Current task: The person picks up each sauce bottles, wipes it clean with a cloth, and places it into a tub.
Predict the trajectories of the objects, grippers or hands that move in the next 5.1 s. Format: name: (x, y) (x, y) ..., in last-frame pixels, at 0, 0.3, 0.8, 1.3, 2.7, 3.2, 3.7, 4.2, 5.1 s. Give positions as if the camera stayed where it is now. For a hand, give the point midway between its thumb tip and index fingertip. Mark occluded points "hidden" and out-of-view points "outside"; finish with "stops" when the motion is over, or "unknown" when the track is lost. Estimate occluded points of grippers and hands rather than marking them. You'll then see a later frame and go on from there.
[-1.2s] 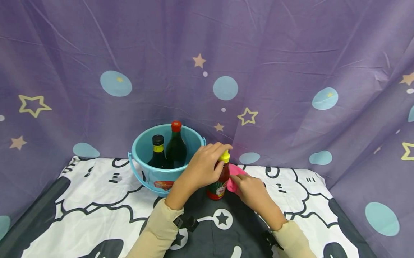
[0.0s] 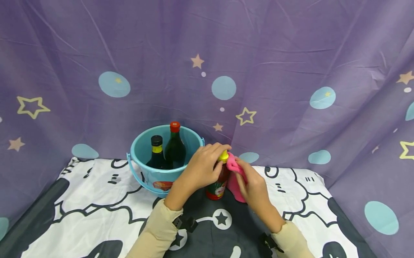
pink cloth: (235, 178) (239, 174) (231, 176) (231, 173) (235, 181) (237, 183) stops
right hand: (230, 166) (240, 161) (225, 167) (227, 168) (236, 173) (237, 174) (237, 177) (227, 188) (236, 173)

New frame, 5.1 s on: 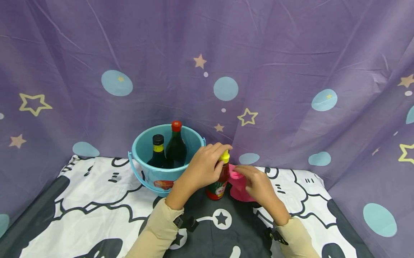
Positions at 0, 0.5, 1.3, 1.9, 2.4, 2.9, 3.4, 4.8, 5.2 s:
pink cloth: (239, 184) (235, 176) (227, 167) (231, 164) (231, 167) (234, 168) (231, 168) (232, 178) (233, 180)
right hand: (237, 173) (233, 165) (230, 172) (232, 172) (234, 174) (236, 175) (233, 173) (231, 174) (232, 177)

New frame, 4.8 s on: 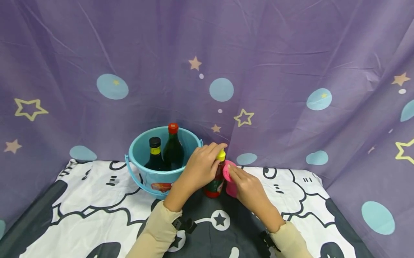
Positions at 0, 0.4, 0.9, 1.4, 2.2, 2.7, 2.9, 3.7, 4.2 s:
pink cloth: (230, 178) (230, 181) (231, 184) (230, 181) (232, 182) (232, 182) (232, 183) (236, 191) (237, 190)
right hand: (228, 174) (229, 177) (228, 184) (226, 188) (224, 197) (223, 195) (223, 196) (227, 191) (232, 182)

